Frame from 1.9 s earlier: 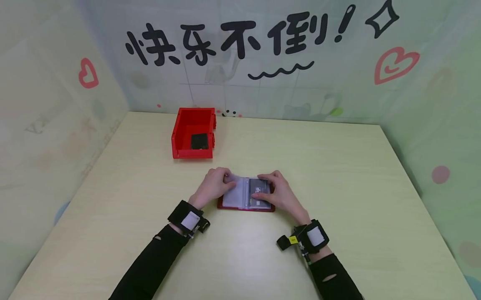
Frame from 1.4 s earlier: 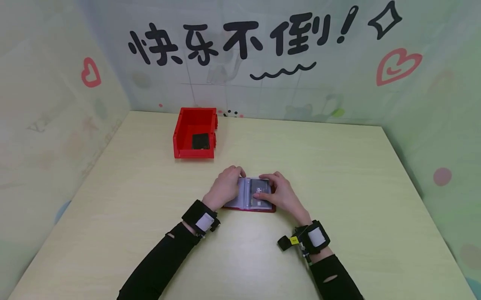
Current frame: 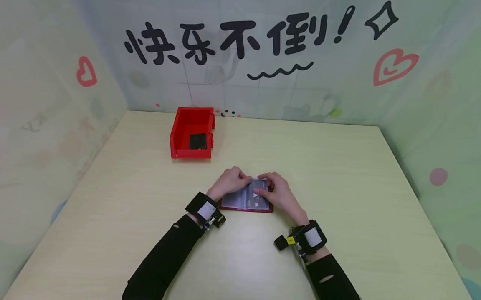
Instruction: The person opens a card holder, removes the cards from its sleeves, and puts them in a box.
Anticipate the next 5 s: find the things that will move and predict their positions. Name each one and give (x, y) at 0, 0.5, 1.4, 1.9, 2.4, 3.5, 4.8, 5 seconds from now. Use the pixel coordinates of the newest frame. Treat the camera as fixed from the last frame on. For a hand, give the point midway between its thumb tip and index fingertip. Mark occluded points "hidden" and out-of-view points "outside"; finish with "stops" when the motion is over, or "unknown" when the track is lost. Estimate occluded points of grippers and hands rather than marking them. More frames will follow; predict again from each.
black VIP card: (256, 193) (255, 193) (251, 192) (235, 187) (227, 176) (196, 144) (199, 136) (198, 139)
left hand: (247, 182) (247, 185) (244, 186) (234, 177) (223, 166) (193, 138) (194, 132) (195, 136)

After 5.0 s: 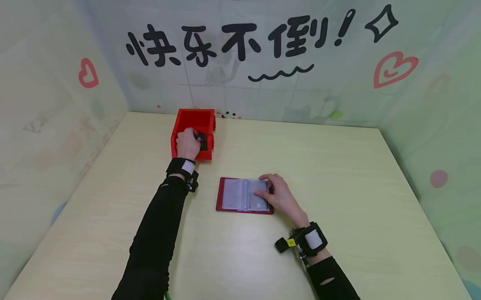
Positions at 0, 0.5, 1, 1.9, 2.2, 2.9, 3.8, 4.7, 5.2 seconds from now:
left hand: (196, 137) (196, 143) (197, 142) (207, 148) (228, 174) (238, 186) (230, 187) (235, 185) (240, 187)

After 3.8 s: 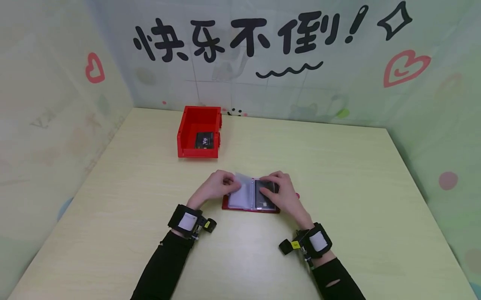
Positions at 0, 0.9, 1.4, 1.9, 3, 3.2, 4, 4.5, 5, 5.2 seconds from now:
black VIP card: (265, 194) (265, 194) (265, 194) (265, 194) (265, 194) (265, 194) (262, 193) (260, 192) (255, 192) (253, 192)
left hand: (236, 185) (241, 183) (246, 185) (246, 182) stops

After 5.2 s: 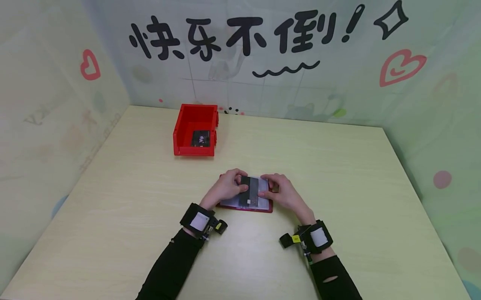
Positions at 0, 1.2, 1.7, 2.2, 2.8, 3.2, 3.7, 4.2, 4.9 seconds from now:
black VIP card: (249, 192) (222, 162) (202, 143) (198, 133) (201, 133) (203, 137) stops
left hand: (244, 180) (215, 156) (197, 137) (191, 127) (196, 130) (199, 135) (202, 140) (202, 139) (236, 183)

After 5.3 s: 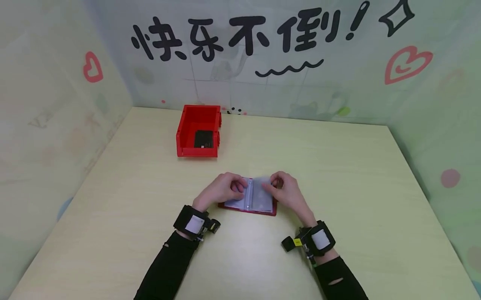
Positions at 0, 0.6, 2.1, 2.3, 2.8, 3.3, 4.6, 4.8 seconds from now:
left hand: (242, 190) (246, 183) (234, 179) (236, 181) (249, 185) (251, 184) stops

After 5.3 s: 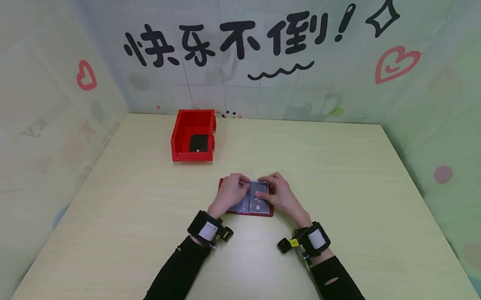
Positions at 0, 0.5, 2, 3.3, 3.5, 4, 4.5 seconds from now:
black VIP card: (259, 197) (259, 197) (246, 194) (200, 148) (196, 143) (197, 138) (199, 140)
left hand: (247, 182) (247, 183) (242, 183) (197, 138) (191, 132) (192, 130) (194, 135)

